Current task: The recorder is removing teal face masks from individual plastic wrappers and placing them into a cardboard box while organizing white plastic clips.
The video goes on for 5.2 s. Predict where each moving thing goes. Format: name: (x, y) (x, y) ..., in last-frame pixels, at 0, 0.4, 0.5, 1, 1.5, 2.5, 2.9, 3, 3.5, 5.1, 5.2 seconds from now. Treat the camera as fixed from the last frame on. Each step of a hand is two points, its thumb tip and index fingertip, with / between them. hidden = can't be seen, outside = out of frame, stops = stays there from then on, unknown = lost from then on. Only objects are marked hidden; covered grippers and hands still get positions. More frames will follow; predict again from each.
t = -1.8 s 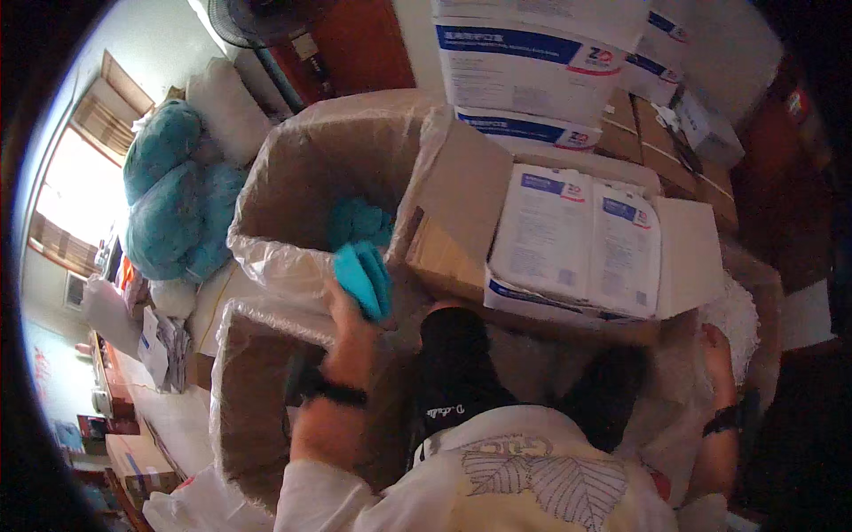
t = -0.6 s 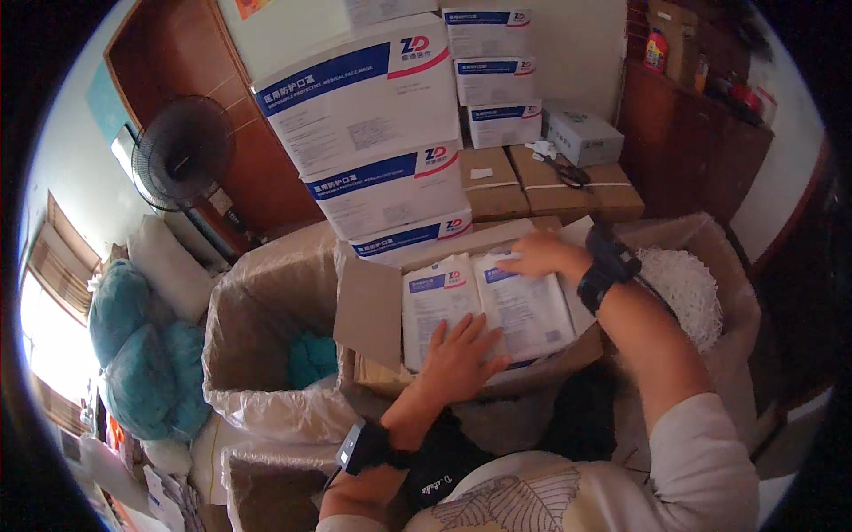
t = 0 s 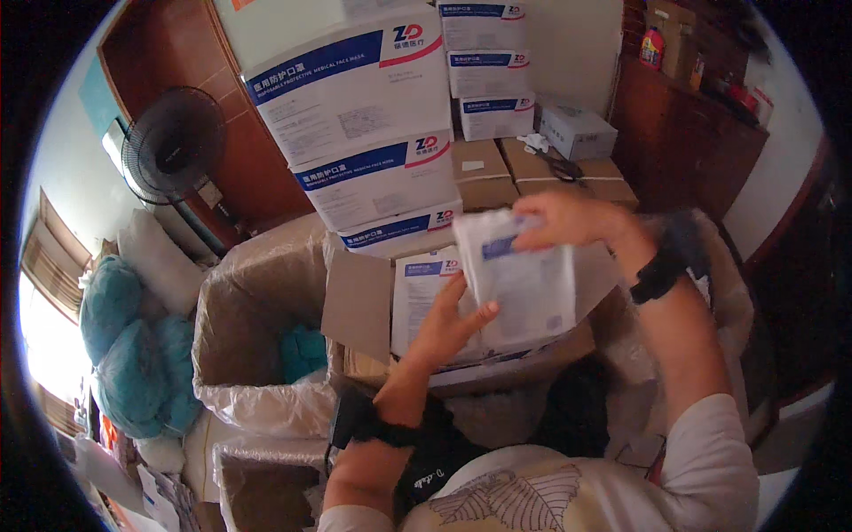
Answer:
white mask packets: (519, 279) (437, 254) (398, 265) (412, 299) (470, 299) (418, 390) (471, 468) (469, 467) (468, 482) stops
white mask packet: hidden (529, 297) (529, 297) (520, 280) hidden hidden hidden hidden hidden hidden hidden
left hand: (494, 306)/(465, 267) (420, 274)/(418, 256) (372, 284)/(385, 264) (384, 319)/(402, 296) (443, 322)/(450, 300) (380, 412)/(319, 383) (462, 446)/(453, 440) (459, 443)/(451, 439) (458, 444)/(459, 458) stops
right hand: (520, 247)/(516, 236) (514, 189)/(506, 185) (511, 234)/(514, 230) (527, 226)/(526, 217) (527, 236)/(503, 248) (464, 399)/(469, 391) (478, 447)/(488, 428) (474, 443)/(486, 423) (476, 451)/(482, 443) (469, 459)/(485, 451) (471, 459)/(486, 451)

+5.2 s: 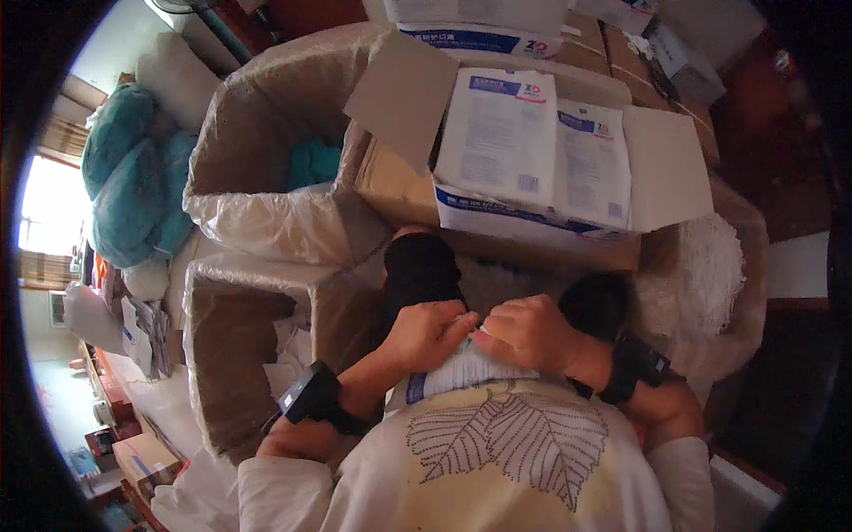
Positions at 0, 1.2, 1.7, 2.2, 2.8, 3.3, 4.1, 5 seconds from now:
white mask packets: (459, 370) (460, 335) (439, 322) (423, 322) (409, 333) (396, 345) (347, 372) (269, 409)
teal face mask: hidden (483, 308) (539, 224) (520, 364) (484, 364) (477, 369) (548, 313) (629, 311)
teal face mask: hidden hidden hidden (447, 292) (434, 302) (429, 306) (404, 197) (512, 256)
left hand: (469, 318)/(459, 324) (453, 283)/(439, 289) (408, 270)/(407, 289) (416, 306)/(402, 297) (418, 318)/(407, 310) (412, 324)/(399, 320) (314, 326)/(313, 325) (491, 243)/(511, 240)
right hand: (482, 338)/(501, 334) (492, 320)/(508, 301) (576, 255)/(576, 241) (495, 306)/(493, 290) (455, 313)/(448, 305) (444, 320)/(442, 313) (475, 250)/(458, 244) (649, 249)/(623, 250)

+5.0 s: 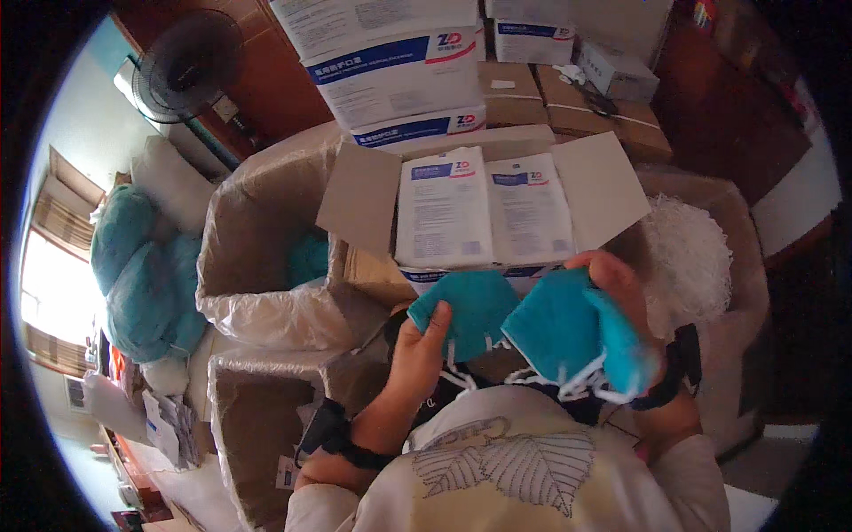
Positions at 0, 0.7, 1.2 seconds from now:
teal face mask: (575, 330) (480, 361) (538, 337)
teal face mask: (469, 311) (465, 312) (466, 330)
left hand: (446, 305)/(467, 298) (474, 326)/(480, 308) (448, 324)/(463, 313)
right hand: (578, 272)/(558, 281) (505, 325)/(505, 302) (559, 294)/(564, 294)

